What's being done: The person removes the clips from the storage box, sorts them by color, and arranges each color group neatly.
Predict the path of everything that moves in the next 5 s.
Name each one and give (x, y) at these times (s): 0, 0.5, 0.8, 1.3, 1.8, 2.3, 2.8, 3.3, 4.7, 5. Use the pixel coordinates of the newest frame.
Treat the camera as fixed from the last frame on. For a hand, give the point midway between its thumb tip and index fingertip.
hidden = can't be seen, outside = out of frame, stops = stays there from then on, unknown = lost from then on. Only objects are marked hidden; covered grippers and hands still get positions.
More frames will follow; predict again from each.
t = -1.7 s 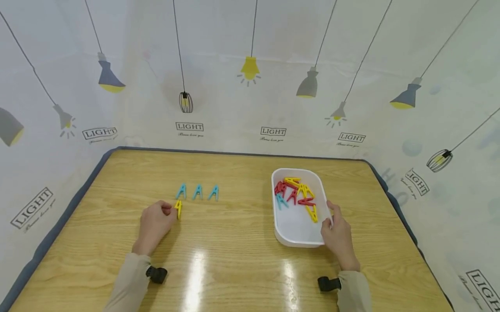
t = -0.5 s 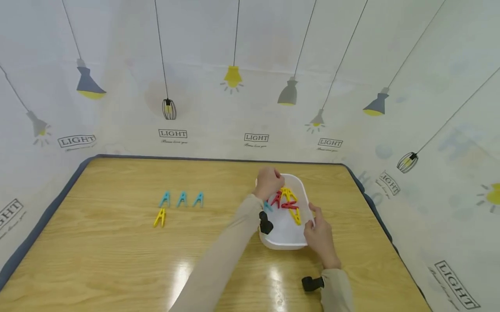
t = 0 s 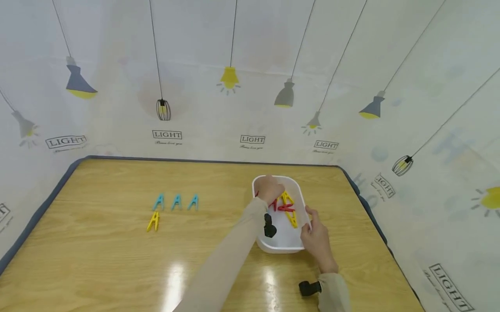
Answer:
yellow clothes clip: hidden hidden hidden hidden (284, 184) (293, 173) (280, 169) (255, 170) (175, 203) (173, 210)
left hand: (276, 188) (275, 188) (273, 189) (274, 190) (280, 186) (289, 174) (275, 170) (252, 172) (176, 204) (174, 210)

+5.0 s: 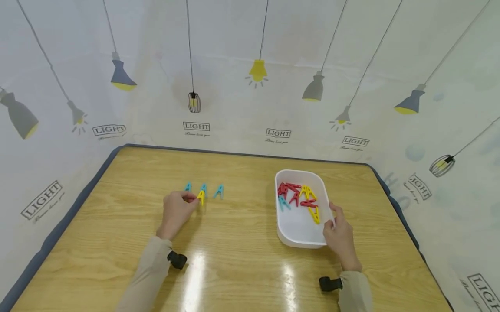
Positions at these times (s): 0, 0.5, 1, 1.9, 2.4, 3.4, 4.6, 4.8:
left hand: (201, 198) (201, 203) (201, 202) (280, 181) (308, 179) (305, 186) stops

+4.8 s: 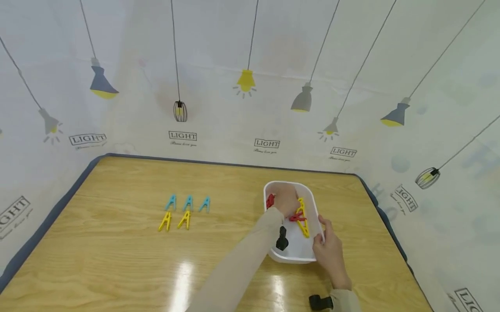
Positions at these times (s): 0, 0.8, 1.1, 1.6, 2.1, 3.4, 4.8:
yellow clothes clip: hidden (297, 189) (285, 181) (247, 178) (220, 190) (203, 217) (202, 221)
left hand: (293, 200) (291, 186) (281, 178) (245, 178) (219, 190) (203, 218) (287, 189)

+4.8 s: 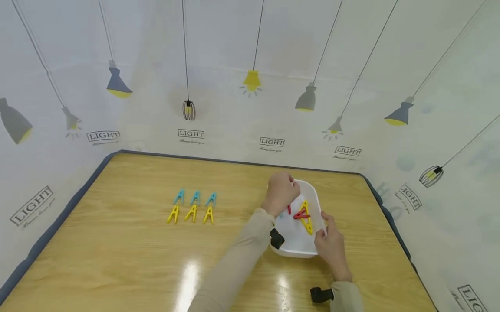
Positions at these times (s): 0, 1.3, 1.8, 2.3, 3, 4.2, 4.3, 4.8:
blue clothes clip: hidden hidden hidden hidden (303, 187) (247, 183) (240, 186) (231, 195)

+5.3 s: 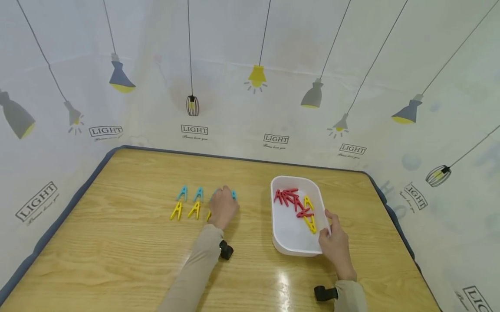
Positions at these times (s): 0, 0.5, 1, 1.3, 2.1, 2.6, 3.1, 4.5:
yellow clothes clip: (308, 203) (308, 203) (308, 203) (308, 203) (308, 203) hidden hidden (299, 178)
left hand: (233, 196) (232, 196) (247, 186) (287, 188) (308, 193) (309, 199) (308, 201) (293, 183)

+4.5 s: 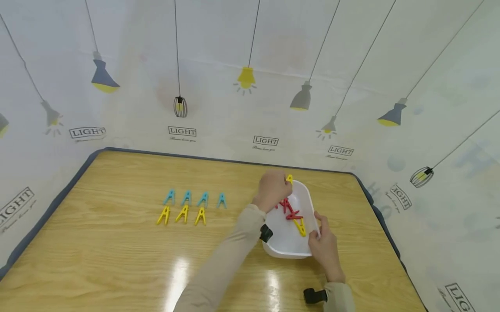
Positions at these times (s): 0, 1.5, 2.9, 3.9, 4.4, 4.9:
yellow clothes clip: (289, 180) (222, 212) (223, 216) stops
left hand: (283, 185) (217, 216) (219, 210) (301, 197) (295, 217) (297, 220)

